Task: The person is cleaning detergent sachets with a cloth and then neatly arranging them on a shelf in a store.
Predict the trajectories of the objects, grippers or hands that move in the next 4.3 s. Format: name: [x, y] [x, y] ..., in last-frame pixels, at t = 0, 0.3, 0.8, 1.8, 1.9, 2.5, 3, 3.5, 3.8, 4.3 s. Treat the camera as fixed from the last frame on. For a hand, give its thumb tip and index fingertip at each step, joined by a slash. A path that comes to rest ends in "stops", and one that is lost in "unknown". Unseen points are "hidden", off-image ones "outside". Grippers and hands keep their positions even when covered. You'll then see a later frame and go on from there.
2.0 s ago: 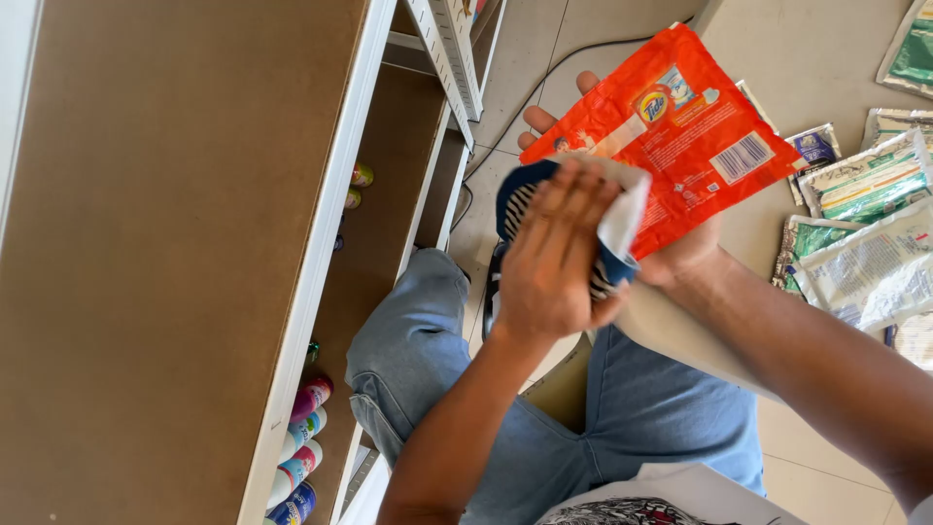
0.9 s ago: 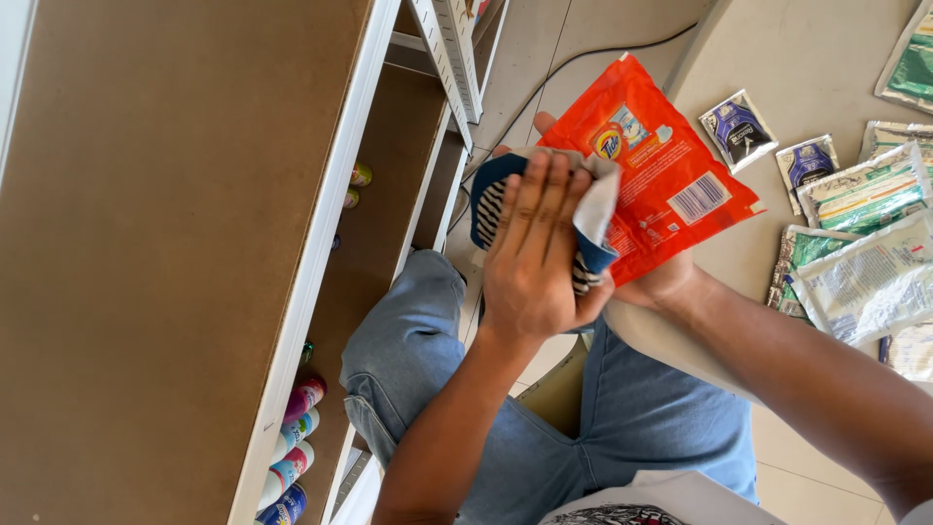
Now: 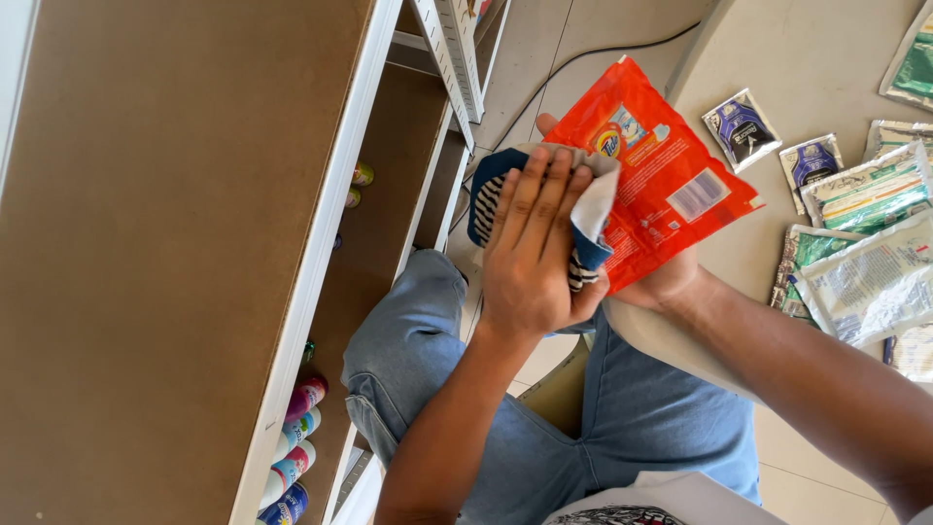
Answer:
orange Tide detergent sachet: [641, 172] [649, 158] [644, 159] [647, 150] [649, 145] [648, 146] [651, 147] [661, 144] [663, 144] [654, 153]
blue striped cleaning cloth: [542, 213] [587, 243] [580, 237] [583, 224] [603, 236] [597, 237] [591, 239] [578, 242] [594, 246] [584, 231]
left hand: [601, 256]/[573, 168] [634, 320]/[640, 226] [625, 290]/[618, 201] [629, 285]/[621, 184] [640, 305]/[650, 207] [627, 310]/[643, 225] [618, 319]/[637, 241] [614, 321]/[620, 255] [620, 326]/[638, 248] [620, 312]/[630, 227]
right hand: [644, 160]/[554, 137] [687, 123]/[565, 107] [668, 131]/[552, 114] [663, 117]/[554, 105] [673, 116]/[562, 99] [683, 110]/[571, 92] [697, 113]/[573, 89] [710, 109]/[581, 84] [708, 109]/[591, 89] [694, 115]/[574, 96]

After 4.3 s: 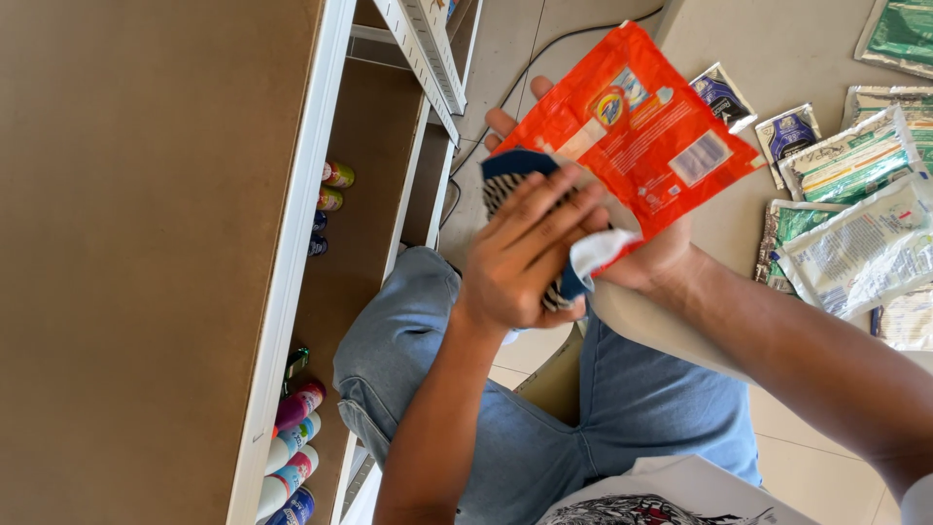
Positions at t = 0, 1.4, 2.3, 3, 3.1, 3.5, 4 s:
orange Tide detergent sachet: [622, 141] [553, 240] [636, 170] [598, 196] [590, 203] [623, 183] [601, 196]
blue striped cleaning cloth: [557, 226] [460, 168] [538, 207] [511, 196] [505, 204] [529, 206] [513, 189]
left hand: [597, 307]/[604, 218] [510, 162]/[490, 121] [614, 240]/[583, 145] [591, 232]/[556, 145] [581, 231]/[536, 147] [605, 246]/[580, 155] [591, 222]/[544, 135]
right hand: [658, 100]/[538, 87] [574, 181]/[509, 185] [617, 128]/[520, 134] [629, 130]/[565, 157] [613, 136]/[528, 145] [639, 131]/[534, 141] [631, 128]/[536, 142]

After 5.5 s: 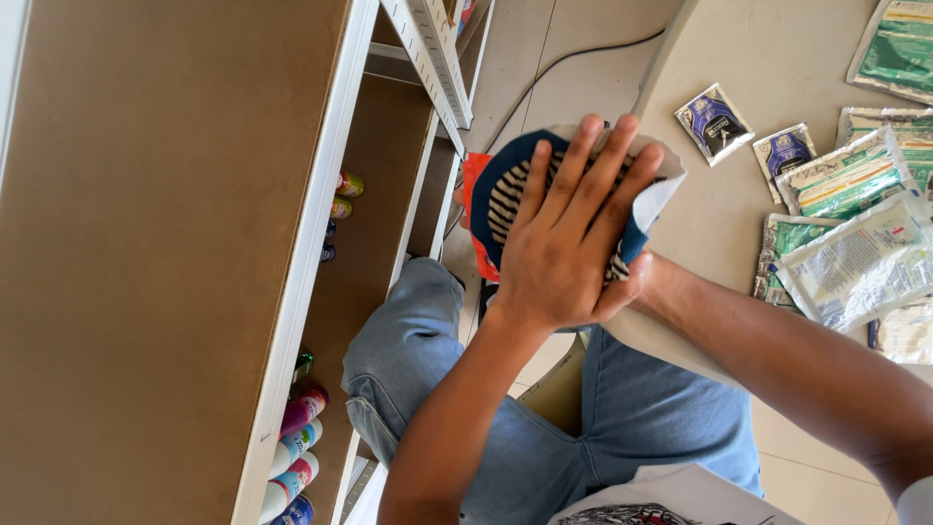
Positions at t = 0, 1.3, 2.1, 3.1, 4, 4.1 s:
orange Tide detergent sachet: [475, 182] [619, 218] [598, 148] [584, 303] [563, 243] [567, 235]
blue striped cleaning cloth: [569, 204] [531, 181] [581, 225] [536, 195] [430, 174] [449, 191]
left hand: [646, 249]/[645, 147] [608, 189]/[599, 103] [650, 280]/[668, 197] [628, 209]/[612, 135] [417, 135]/[425, 155] [416, 149]/[444, 171]
right hand: [658, 222]/[618, 142] [648, 146]/[552, 149] [711, 120]/[552, 122] [619, 196]/[545, 209] [646, 165]/[551, 184] [646, 162]/[559, 172]

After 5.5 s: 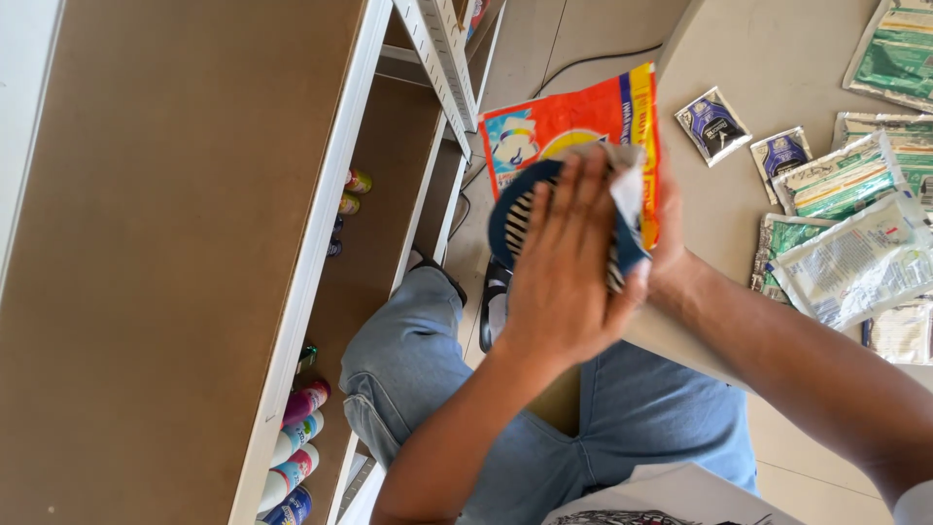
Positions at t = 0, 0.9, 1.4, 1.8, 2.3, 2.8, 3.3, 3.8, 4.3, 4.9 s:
orange Tide detergent sachet: [571, 143] [565, 137] [593, 186] [592, 138] [580, 145] [461, 186] [603, 243] [544, 136] [527, 136] [601, 285]
blue striped cleaning cloth: [569, 219] [539, 225] [526, 205] [561, 242] [592, 255] [551, 199] [530, 201] [564, 215] [557, 214] [540, 212]
left hand: [642, 259]/[608, 172] [607, 239]/[569, 157] [588, 226]/[552, 140] [626, 277]/[610, 188] [641, 308]/[649, 218] [636, 225]/[603, 139] [591, 208]/[571, 127] [623, 257]/[618, 156] [628, 238]/[596, 147] [603, 241]/[523, 121]
right hand: [664, 148]/[592, 147] [657, 153]/[598, 172] [659, 134]/[556, 130] [704, 109]/[599, 97] [659, 124]/[575, 133] [635, 182]/[570, 141] [592, 178]/[536, 172] [621, 167]/[556, 173] [569, 243]/[566, 154] [571, 199]/[518, 200]

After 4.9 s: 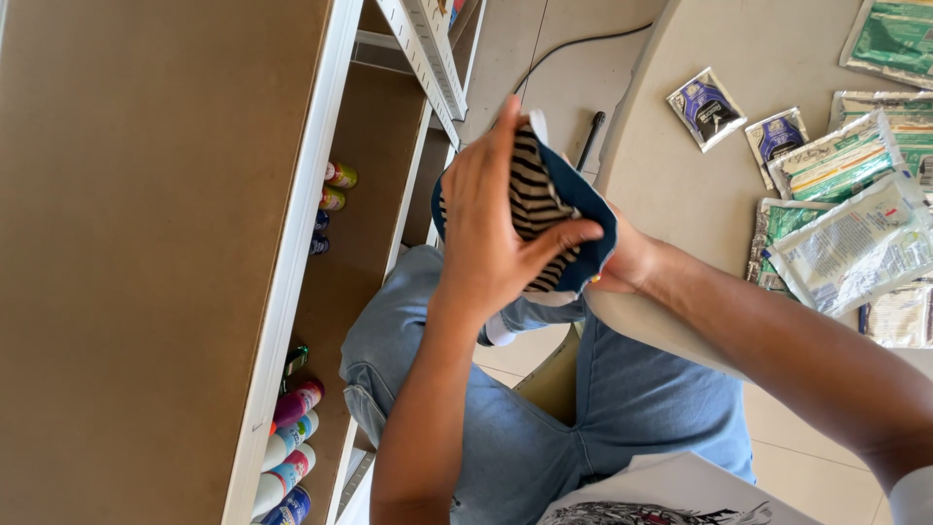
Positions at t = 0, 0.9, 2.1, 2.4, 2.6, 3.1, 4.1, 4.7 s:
orange Tide detergent sachet: [596, 277] [532, 218] [596, 132] [600, 130] [595, 133] [585, 135] [579, 185] [579, 199]
blue striped cleaning cloth: [532, 204] [445, 203] [508, 198] [508, 195] [530, 211] [557, 235] [481, 183] [480, 188]
left hand: [598, 233]/[512, 107] [410, 151]/[430, 182] [552, 228]/[549, 173] [548, 226]/[546, 174] [569, 238]/[563, 185] [603, 265]/[610, 211] [538, 208]/[506, 126] [539, 209]/[506, 133]
right hand: [565, 188]/[509, 190] [549, 224]/[521, 222] [657, 102]/[568, 94] [669, 100]/[576, 90] [664, 103]/[577, 94] [646, 118]/[583, 126] [589, 170]/[540, 164] [583, 184]/[535, 174]

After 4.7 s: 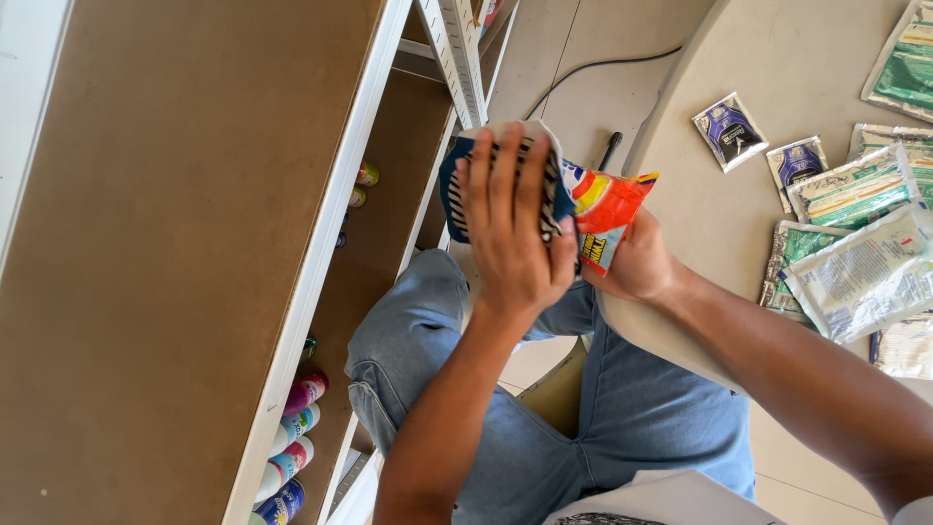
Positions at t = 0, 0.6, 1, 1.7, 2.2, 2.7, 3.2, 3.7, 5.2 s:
orange Tide detergent sachet: [598, 209] [595, 214] [475, 205] [609, 181] [584, 153] [523, 200] [542, 191] [625, 182] [642, 195]
blue striped cleaning cloth: [507, 190] [502, 185] [579, 221] [539, 196] [523, 204] [462, 225] [513, 215] [558, 237] [546, 202]
left hand: [564, 213]/[535, 140] [558, 213]/[550, 140] [644, 289]/[667, 201] [630, 267]/[572, 148] [542, 208]/[533, 176] [430, 178]/[453, 205] [511, 188]/[503, 157] [527, 245]/[561, 249] [629, 219]/[611, 136]
right hand: [603, 194]/[557, 182] [588, 204]/[553, 198] [643, 280]/[659, 209] [599, 185]/[564, 188] [601, 159]/[545, 143] [560, 211]/[538, 162] [578, 183]/[538, 136] [643, 144]/[600, 150] [652, 162]/[584, 156]

